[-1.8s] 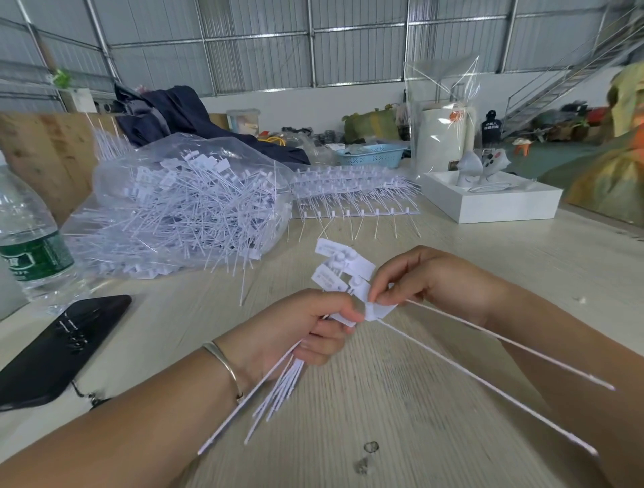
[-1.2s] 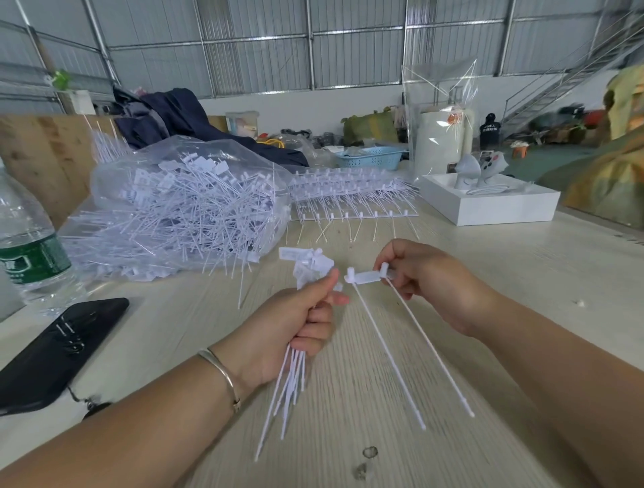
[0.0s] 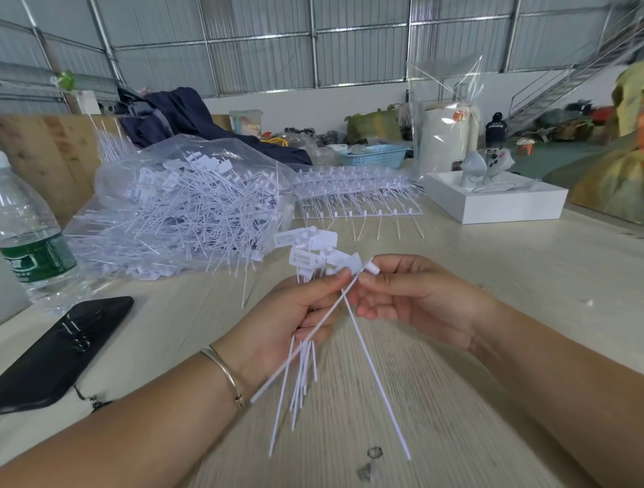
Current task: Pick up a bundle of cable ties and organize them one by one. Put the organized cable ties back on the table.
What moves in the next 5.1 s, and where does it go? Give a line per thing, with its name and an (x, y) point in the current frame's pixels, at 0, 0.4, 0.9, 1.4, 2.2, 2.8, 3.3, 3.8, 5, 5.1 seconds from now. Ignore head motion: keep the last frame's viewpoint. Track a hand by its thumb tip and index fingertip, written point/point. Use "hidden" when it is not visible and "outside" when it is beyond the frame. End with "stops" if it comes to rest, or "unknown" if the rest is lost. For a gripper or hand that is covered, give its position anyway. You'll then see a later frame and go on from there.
bundle of white cable ties: (307, 312) (322, 314) (308, 308) (303, 288) (268, 184) hidden hidden hidden hidden hidden
strip of white cable ties: (358, 215) (358, 215) (358, 215) (358, 215) (358, 215) (358, 215) (358, 215) (367, 218) (398, 271) (396, 267)
left hand: (353, 274)/(347, 291) (356, 274)/(361, 307) (351, 275)/(329, 283) (309, 246)/(314, 261) (261, 216)/(272, 228) (196, 203)/(209, 196) (217, 186)/(221, 171) (256, 186)/(258, 173) (313, 220)/(301, 195) (317, 237)/(306, 202)
right hand: (359, 282)/(346, 283) (353, 284)/(348, 290) (333, 295)/(345, 262) (306, 350)/(307, 346) (327, 319)/(315, 300) (323, 255)/(315, 242) (364, 234)/(368, 218) (365, 239)/(380, 241) (497, 301)/(545, 290) (482, 281)/(522, 281)

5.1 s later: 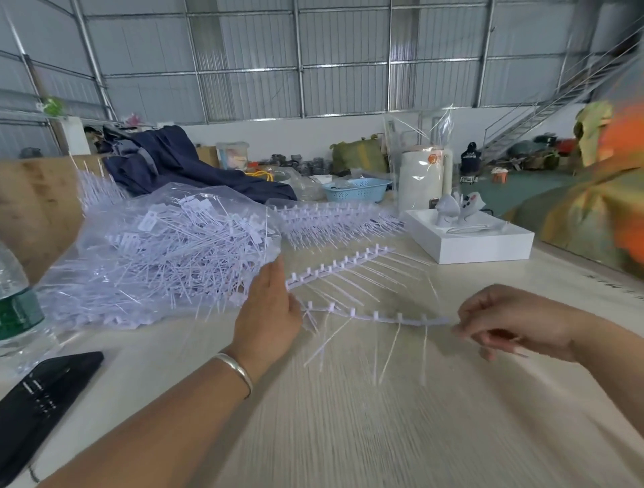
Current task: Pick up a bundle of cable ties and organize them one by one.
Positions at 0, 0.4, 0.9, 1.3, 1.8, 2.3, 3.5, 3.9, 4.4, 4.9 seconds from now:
strip of white cable ties: (372, 320) (365, 313) (353, 358) (354, 356) (358, 351) (395, 323) (435, 281) (420, 286) (403, 322) (409, 329)
stacked strips of white cable ties: (337, 268) (328, 274) (296, 310) (285, 324) (285, 324) (299, 321) (318, 335) (339, 354) (359, 391) (359, 391)
left hand: (295, 289)/(284, 253) (342, 344)/(322, 311) (306, 374)/(298, 345) (331, 377)/(319, 371) (350, 360)/(348, 342) (317, 337)/(298, 362) (313, 380)/(289, 391) (319, 358)/(317, 337) (272, 290)/(305, 314) (321, 331)/(324, 320)
right hand: (454, 339)/(490, 341) (422, 314)/(431, 316) (402, 329)/(382, 304) (385, 335)/(390, 333) (356, 364)/(348, 348) (412, 326)/(389, 328) (429, 266)/(430, 280) (395, 282)/(415, 287) (374, 306)/(393, 318) (358, 311)/(355, 320)

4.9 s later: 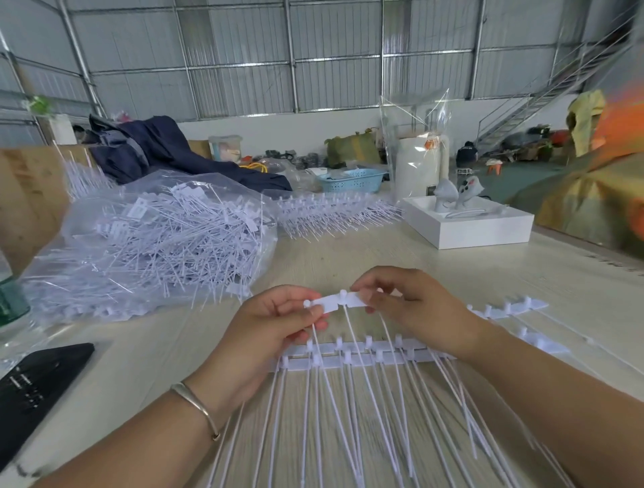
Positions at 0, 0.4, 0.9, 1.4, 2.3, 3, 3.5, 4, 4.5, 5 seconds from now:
strip of white cable ties: (413, 307) (411, 308) (409, 309) (395, 306) (415, 311) (408, 310) (410, 317) (410, 304) (402, 308) (415, 299)
bundle of white cable ties: hidden hidden hidden hidden (285, 355) (282, 352) (297, 366) (284, 353) (309, 372) (282, 348)
left hand: (321, 311)/(323, 301) (327, 303)/(333, 306) (333, 297)/(323, 309) (338, 282)/(351, 321) (338, 305)/(338, 312) (329, 306)/(316, 312) (343, 308)/(333, 331) (325, 297)/(312, 313) (341, 297)/(346, 339) (321, 300)/(286, 322)
right hand: (359, 290)/(356, 300) (353, 297)/(360, 309) (347, 299)/(377, 323) (334, 292)/(343, 316) (358, 302)/(376, 314) (352, 300)/(371, 317) (344, 307)/(367, 332) (363, 285)/(377, 305) (340, 302)/(350, 318) (357, 299)/(386, 302)

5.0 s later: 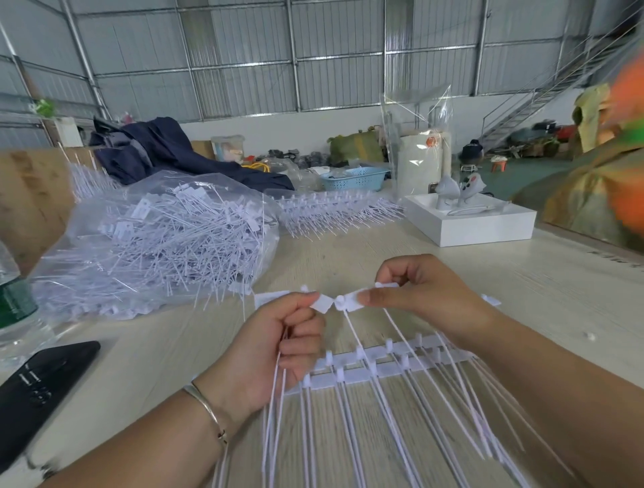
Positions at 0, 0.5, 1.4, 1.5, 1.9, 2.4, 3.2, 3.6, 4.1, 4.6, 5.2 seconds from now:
strip of white cable ties: (413, 296) (423, 292) (406, 294) (405, 286) (397, 313) (387, 305) (395, 304) (386, 302) (397, 295) (391, 291) (390, 289)
bundle of white cable ties: (282, 344) (281, 345) (284, 337) (284, 335) (273, 360) (260, 352) (290, 357) (281, 348) (279, 353) (277, 351) (268, 347)
left hand: (320, 297)/(286, 319) (332, 325)/(303, 313) (339, 303)/(321, 305) (339, 299)/(323, 300) (325, 301)/(321, 311) (309, 297)/(301, 314) (331, 292)/(328, 319) (320, 286)/(293, 319) (313, 283)/(293, 317) (327, 296)/(291, 311) (319, 294)/(291, 311)
right hand: (356, 296)/(385, 299) (388, 278)/(392, 280) (352, 279)/(380, 287) (349, 269)/(385, 276) (340, 292)/(370, 317) (345, 298)/(374, 313) (336, 287)/(364, 316) (336, 287)/(370, 308) (364, 287)/(359, 294) (348, 284)/(376, 303) (352, 284)/(388, 302)

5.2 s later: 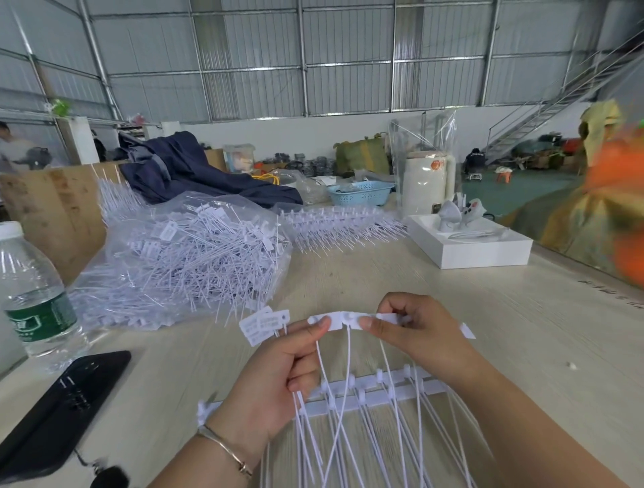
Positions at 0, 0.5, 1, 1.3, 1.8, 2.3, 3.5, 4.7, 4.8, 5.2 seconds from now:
strip of white cable ties: (394, 323) (389, 325) (389, 333) (389, 323) (382, 322) (394, 332) (386, 327) (381, 322) (379, 324) (371, 325)
bundle of white cable ties: (290, 370) (297, 373) (316, 382) (323, 380) (299, 374) (297, 370) (301, 374) (301, 375) (297, 376) (304, 377)
left hand: (333, 325)/(310, 339) (341, 328)/(311, 339) (352, 329)/(348, 354) (356, 322)/(358, 353) (330, 315)/(316, 348) (343, 338)/(326, 353) (326, 305)/(331, 338) (346, 318)/(314, 351) (345, 322)/(306, 347) (334, 327)/(337, 347)
right hand: (362, 318)/(392, 332) (361, 325)/(384, 340) (352, 335)/(357, 346) (359, 320)/(373, 333) (363, 321)/(360, 313) (377, 338)/(372, 327) (362, 322)/(373, 320) (359, 311)/(387, 330) (355, 315)/(391, 330) (353, 324)/(351, 313)

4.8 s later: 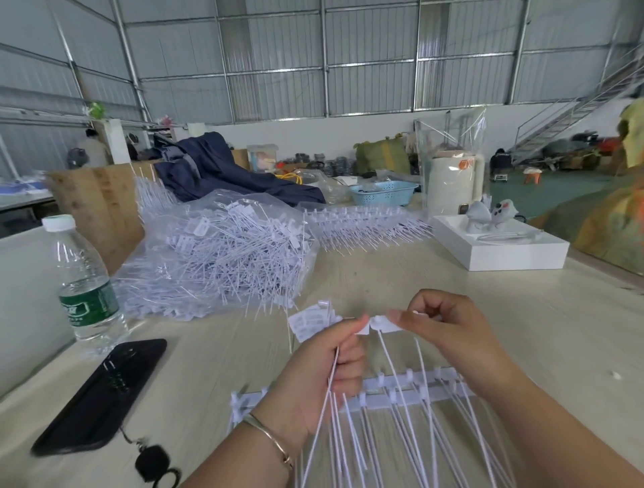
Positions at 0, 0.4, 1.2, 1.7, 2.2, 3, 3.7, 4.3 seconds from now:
strip of white cable ties: (413, 322) (403, 323) (424, 314) (405, 331) (403, 324) (403, 327) (423, 341) (470, 335)
bundle of white cable ties: (330, 370) (335, 372) (320, 366) (326, 370) (326, 370) (331, 370) (329, 371) (319, 361)
left hand: (378, 319)/(339, 342) (365, 324)/(368, 344) (365, 332)/(337, 335) (373, 327)/(374, 340) (372, 326)/(360, 342) (376, 331)/(353, 349) (387, 344)/(379, 355) (364, 340)/(337, 333)
right hand: (388, 312)/(424, 329) (385, 322)/(383, 310) (407, 313)/(400, 307) (384, 331)/(395, 336) (393, 325)/(396, 335) (391, 329)/(398, 322) (398, 341)/(397, 335) (430, 316)/(456, 324)

